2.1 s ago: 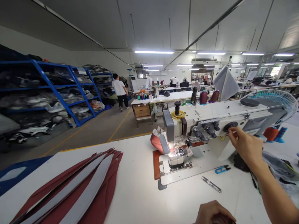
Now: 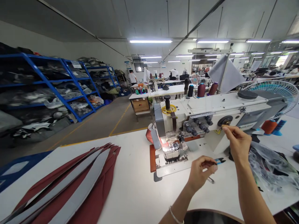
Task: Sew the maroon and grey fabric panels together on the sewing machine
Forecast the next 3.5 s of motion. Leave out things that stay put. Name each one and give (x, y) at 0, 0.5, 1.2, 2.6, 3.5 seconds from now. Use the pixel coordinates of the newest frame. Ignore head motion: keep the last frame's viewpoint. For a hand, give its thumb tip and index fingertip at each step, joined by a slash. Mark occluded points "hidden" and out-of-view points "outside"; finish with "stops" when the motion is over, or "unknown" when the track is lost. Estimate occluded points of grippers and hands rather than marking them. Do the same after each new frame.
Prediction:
small thread bobbin: (212, 163) (207, 147) (214, 149) hidden hidden
left hand: (220, 165)/(217, 161) (213, 149)/(211, 147) (218, 153)/(215, 148) (175, 147)/(177, 147) (174, 159)/(176, 152)
right hand: (227, 127)/(225, 126) (225, 124)/(231, 123) (221, 139)/(217, 132) (181, 151)/(179, 152) (177, 171)/(172, 170)

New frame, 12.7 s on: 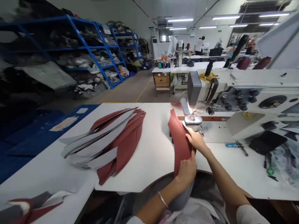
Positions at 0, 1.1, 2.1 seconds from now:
maroon and grey fabric panel: (181, 149) (189, 152) (189, 154)
left hand: (199, 160)/(196, 154) (196, 127)/(197, 121) (196, 121)/(191, 119)
right hand: (187, 135)/(186, 127) (195, 128)/(193, 121) (195, 128)/(192, 122)

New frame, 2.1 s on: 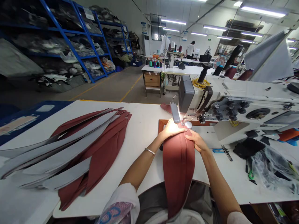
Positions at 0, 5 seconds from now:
blue thread snips: (219, 151) (203, 131)
maroon and grey fabric panel: (179, 165) (184, 151)
left hand: (186, 129)/(182, 126) (153, 109)/(151, 106)
right hand: (186, 137)/(183, 129) (200, 130)/(202, 130)

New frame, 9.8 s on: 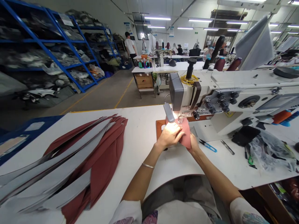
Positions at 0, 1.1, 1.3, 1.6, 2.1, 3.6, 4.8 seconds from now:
maroon and grey fabric panel: (184, 132) (178, 121) (171, 117) (166, 111) (165, 111) hidden hidden
left hand: (183, 133)/(183, 130) (179, 129)/(181, 127) (178, 129)/(180, 127) (177, 125)/(179, 125) (177, 124)/(179, 124) (185, 154)/(183, 148) (181, 132)/(182, 126)

